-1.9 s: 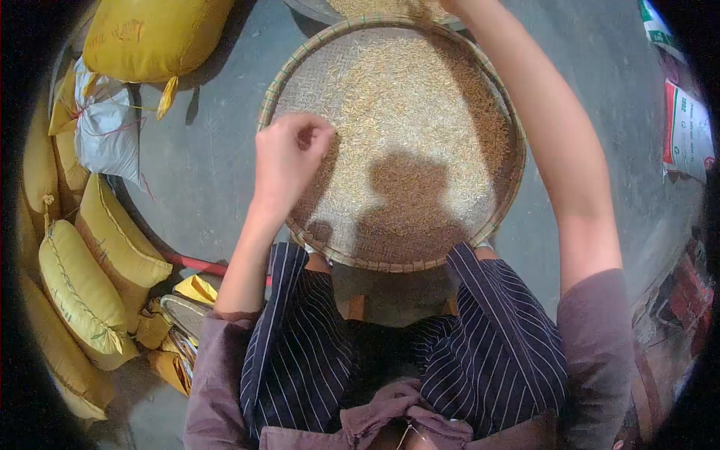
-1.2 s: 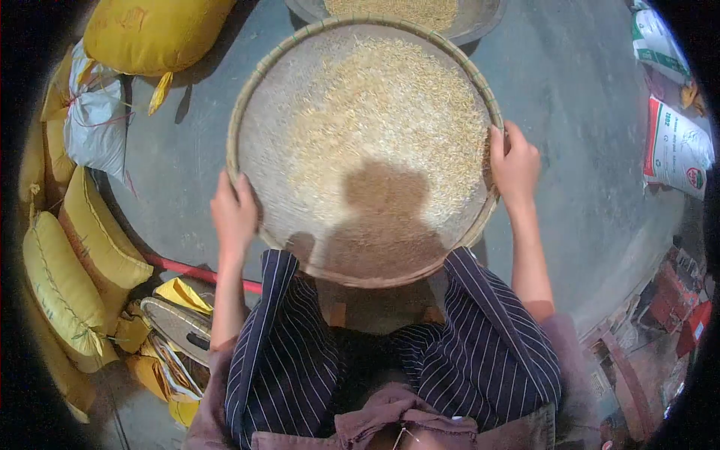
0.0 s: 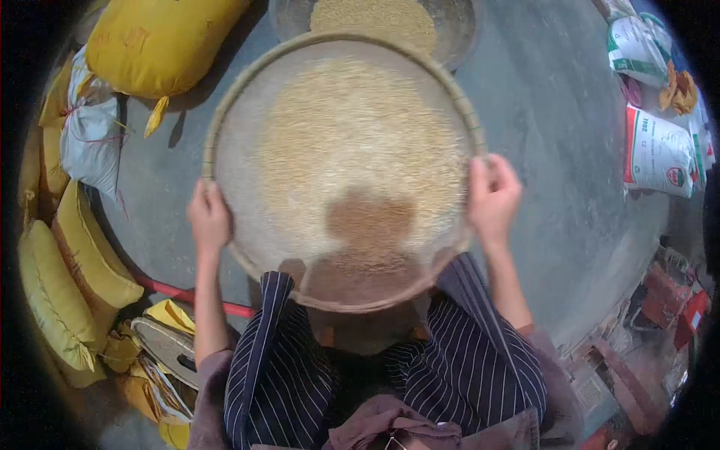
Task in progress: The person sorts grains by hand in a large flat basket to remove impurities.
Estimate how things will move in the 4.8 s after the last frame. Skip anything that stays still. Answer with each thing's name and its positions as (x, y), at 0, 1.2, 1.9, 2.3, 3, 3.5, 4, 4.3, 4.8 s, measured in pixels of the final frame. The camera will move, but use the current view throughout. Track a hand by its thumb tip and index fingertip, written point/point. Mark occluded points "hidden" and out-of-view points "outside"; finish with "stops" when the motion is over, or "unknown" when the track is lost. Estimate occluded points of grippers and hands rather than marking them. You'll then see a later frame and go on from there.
round woven bamboo tray with grain: (344, 171) (337, 176) (361, 186) stops
left hand: (213, 185)/(215, 191) (222, 182)/(223, 190) (252, 189)/(241, 181) (319, 153)/(306, 124) (312, 140)/(310, 132) (346, 218)/(352, 203) (321, 133)/(314, 120) (315, 133)/(313, 126) (335, 218)/(339, 204)
right hand: (474, 164)/(475, 163) (471, 172)/(468, 172) (476, 192)/(479, 190) (477, 192)/(486, 185) (461, 159)/(458, 148) (350, 187)/(329, 202) (356, 186)/(335, 206) (359, 183)/(338, 202) (350, 194)/(334, 208)

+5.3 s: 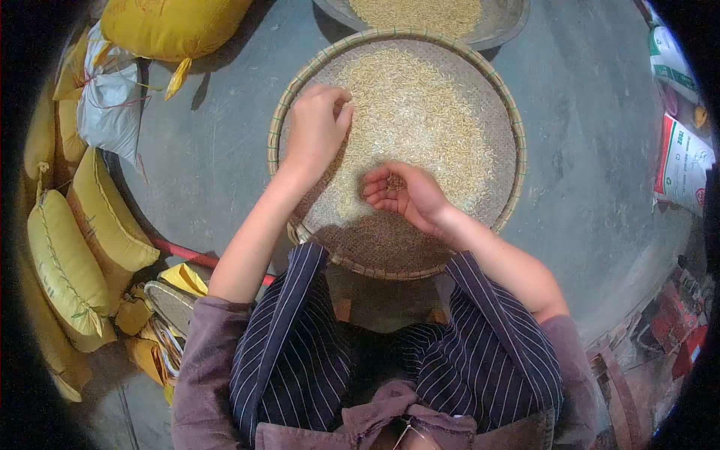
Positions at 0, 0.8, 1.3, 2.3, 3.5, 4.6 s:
left hand: (351, 108)/(345, 97) (359, 177)/(363, 160) (345, 122)/(343, 110) (339, 150)/(331, 128) (335, 142)/(335, 134) (328, 149)/(325, 120)
right hand: (386, 162)/(367, 178) (386, 165)/(367, 179) (388, 161)/(369, 180) (388, 161)/(368, 181) (396, 161)/(374, 177) outside

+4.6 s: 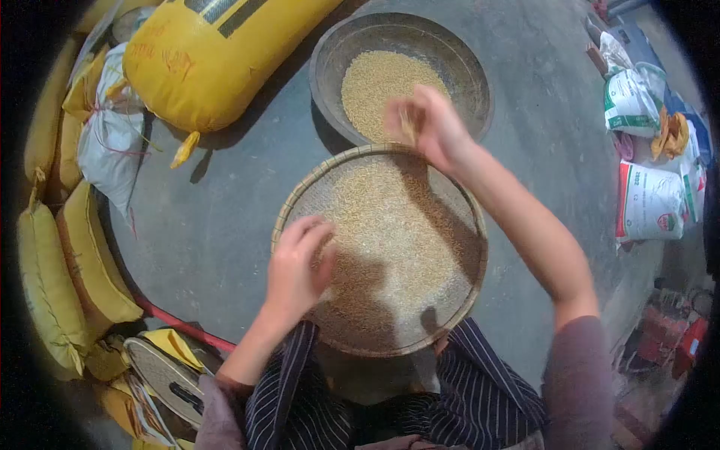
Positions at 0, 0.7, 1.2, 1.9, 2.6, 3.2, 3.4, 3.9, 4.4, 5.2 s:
left hand: (333, 252)/(332, 229) (290, 238)/(276, 210) (331, 259)/(326, 241) (327, 262)/(328, 258) (325, 263)/(324, 236) (275, 263)/(278, 222) (284, 272)/(282, 235) (276, 292)/(274, 256) (317, 280)/(319, 251) (347, 270)/(354, 240)
right hand: (416, 92)/(399, 107) (503, 174)/(491, 162) (486, 181)/(480, 170) (424, 214)/(403, 218) (413, 114)/(397, 117) (462, 224)/(483, 167) (500, 212)/(542, 138) outside unknown

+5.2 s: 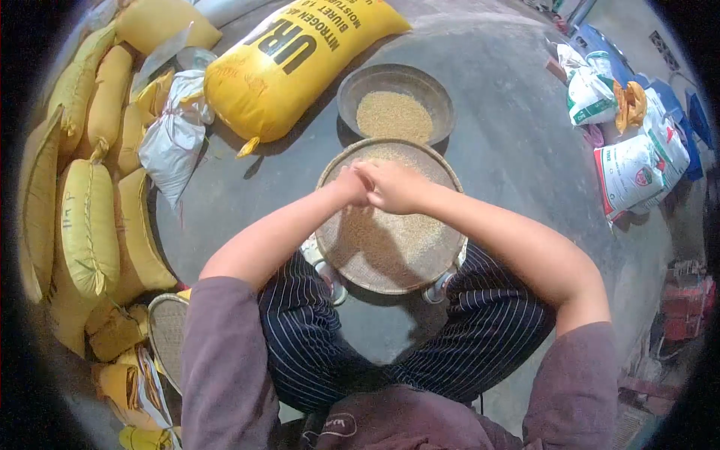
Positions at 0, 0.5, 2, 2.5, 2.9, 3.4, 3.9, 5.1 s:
left hand: (366, 196)/(370, 179) (372, 172)/(375, 163) (375, 182)/(375, 180) (372, 184)/(371, 181) (374, 184)/(372, 182) (372, 185)/(371, 183) (371, 179)/(370, 177) (368, 179)/(364, 175)
right hand: (371, 200)/(358, 172) (363, 177)/(372, 152) (358, 193)/(377, 168) (353, 190)/(376, 169) (357, 187)/(374, 168) (355, 186)/(372, 172) (355, 182)/(371, 168) (359, 178)/(368, 161)

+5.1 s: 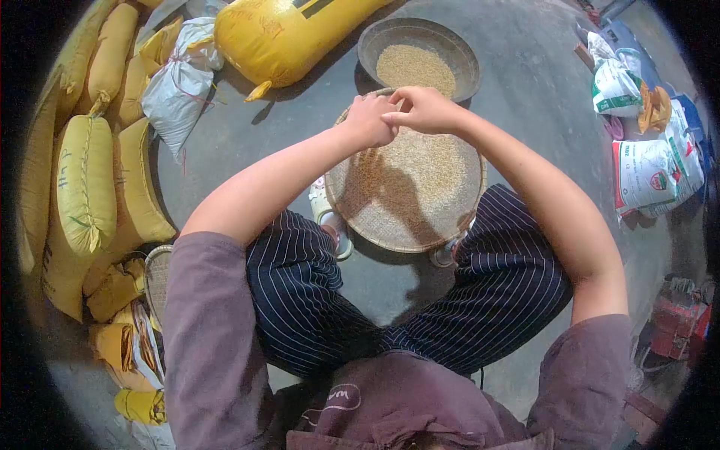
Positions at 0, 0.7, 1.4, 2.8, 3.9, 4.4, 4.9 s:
round woven bamboo tray with grain: (405, 170) (406, 169) (407, 162) (416, 141) (411, 145) (405, 164) (403, 171)
left hand: (389, 126)/(384, 122) (333, 172)/(320, 151) (330, 139)/(321, 146) (338, 125)/(331, 132) (331, 130)/(325, 139) (331, 154)/(324, 155) (351, 153)/(347, 140)
right hand: (382, 121)/(391, 107) (482, 188)/(493, 166) (480, 171)/(486, 179) (494, 155)/(493, 154) (492, 153)/(494, 152) (482, 177)/(489, 186) (482, 162)/(488, 168)

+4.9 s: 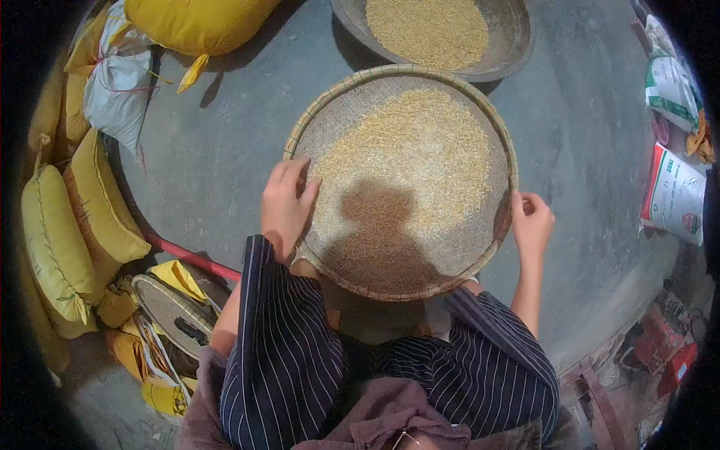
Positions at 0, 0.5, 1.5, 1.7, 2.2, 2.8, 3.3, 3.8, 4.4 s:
left hand: (315, 180)/(307, 159) (329, 162)/(328, 149) (350, 130)/(349, 121) (364, 123)/(365, 112) (381, 128)/(382, 109) (372, 126)/(373, 118) (403, 198)/(407, 185) (369, 135)/(366, 126) (423, 195)/(427, 187)
right hand: (515, 192)/(521, 197) (507, 196)/(516, 197) (505, 196)/(514, 204) (505, 196)/(514, 200) (506, 196)/(513, 200) (466, 178)/(467, 167) (416, 174)/(394, 188) (460, 151)/(428, 155) (430, 168)/(401, 174)

